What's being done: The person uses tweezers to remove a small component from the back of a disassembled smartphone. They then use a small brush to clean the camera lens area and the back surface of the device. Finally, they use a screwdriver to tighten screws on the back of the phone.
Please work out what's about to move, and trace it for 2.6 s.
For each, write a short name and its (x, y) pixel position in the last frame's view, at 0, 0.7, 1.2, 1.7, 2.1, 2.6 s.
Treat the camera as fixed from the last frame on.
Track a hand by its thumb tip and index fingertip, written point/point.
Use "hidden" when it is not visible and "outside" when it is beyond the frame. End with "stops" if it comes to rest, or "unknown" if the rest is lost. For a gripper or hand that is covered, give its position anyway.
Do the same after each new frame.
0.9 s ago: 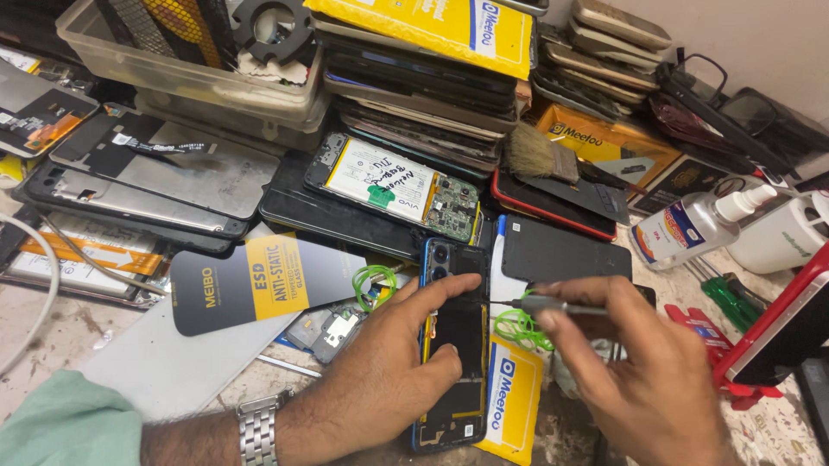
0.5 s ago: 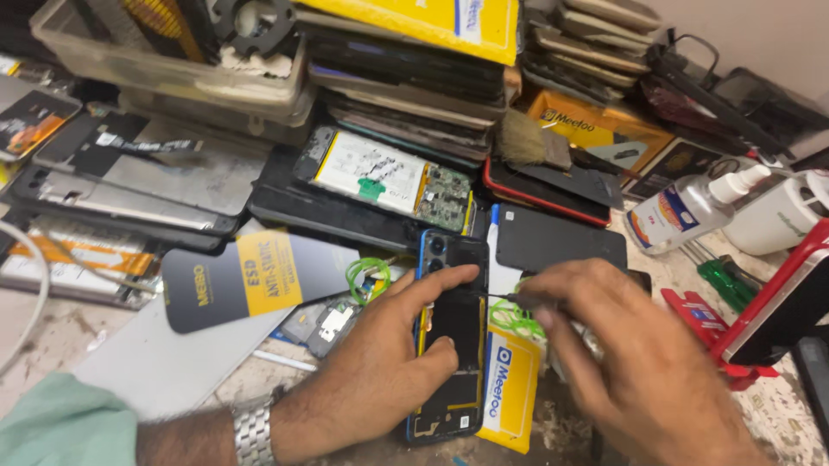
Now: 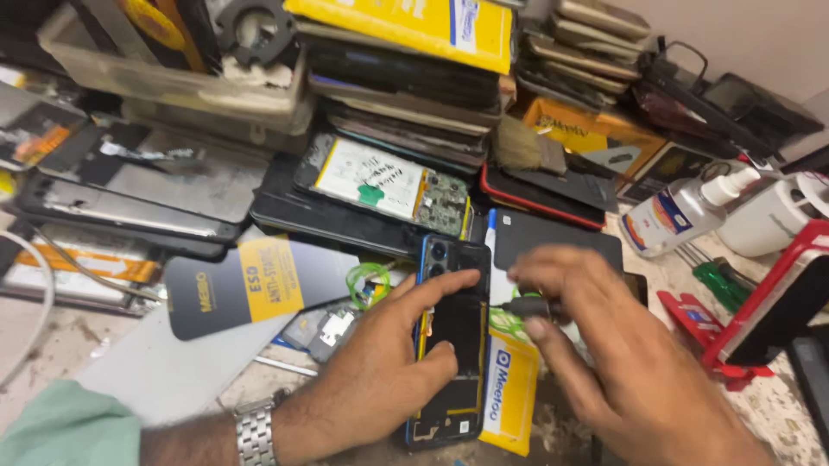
blue smartphone with back cover removed: (452, 338) (441, 311) (457, 328) (452, 350) (458, 366) (484, 366)
silver precision screwdriver: (534, 307) (617, 362) (514, 423) (517, 435) (563, 405) (585, 428)
left hand: (450, 348)/(475, 275) (438, 307)/(469, 247) (473, 317)/(526, 232) (460, 350)/(533, 299) (465, 359)/(506, 328) (468, 419)/(469, 333)
right hand: (532, 315)/(532, 280) (620, 375)/(644, 353) (512, 435)/(518, 399) (525, 438)/(526, 411) (569, 419)/(598, 384) (587, 430)/(652, 390)

